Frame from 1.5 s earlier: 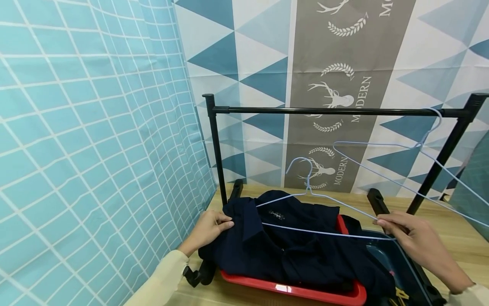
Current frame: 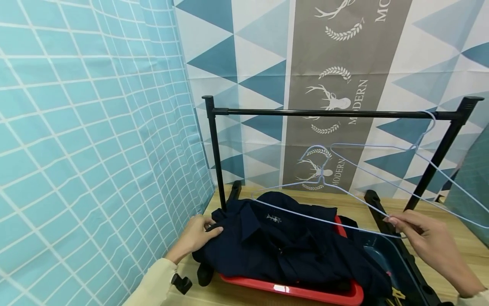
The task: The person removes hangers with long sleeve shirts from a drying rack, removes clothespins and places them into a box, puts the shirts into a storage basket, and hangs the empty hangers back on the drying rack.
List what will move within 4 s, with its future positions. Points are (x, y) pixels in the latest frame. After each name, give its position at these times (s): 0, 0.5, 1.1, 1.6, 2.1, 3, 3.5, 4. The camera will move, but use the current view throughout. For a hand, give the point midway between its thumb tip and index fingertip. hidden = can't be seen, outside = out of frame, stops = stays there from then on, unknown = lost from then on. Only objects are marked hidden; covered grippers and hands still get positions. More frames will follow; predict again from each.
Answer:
light blue wire hanger: (322, 196) (327, 193) (330, 189) (345, 173) (369, 159) (378, 162) (376, 163) (375, 166)
left hand: (215, 230) (221, 240) (220, 245) stops
right hand: (390, 220) (395, 219) (399, 217) (416, 205) (434, 192) (442, 194) (440, 199) unknown

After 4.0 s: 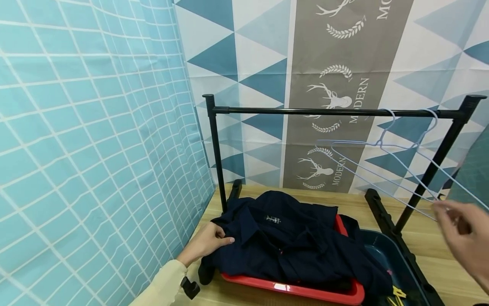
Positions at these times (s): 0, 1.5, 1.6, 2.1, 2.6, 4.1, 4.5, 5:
left hand: (221, 243) (258, 257) (257, 254) (239, 218) (239, 209) (254, 221) (251, 255) (241, 210)

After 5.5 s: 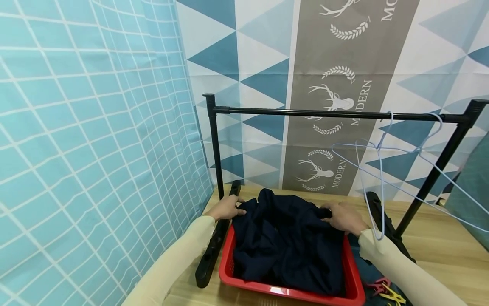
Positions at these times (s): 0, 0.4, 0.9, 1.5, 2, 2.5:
left hand: (242, 208) (240, 202) (257, 216) (259, 231) (261, 247) (254, 266)
right hand: (318, 215) (330, 212) (311, 219) (308, 287) stops

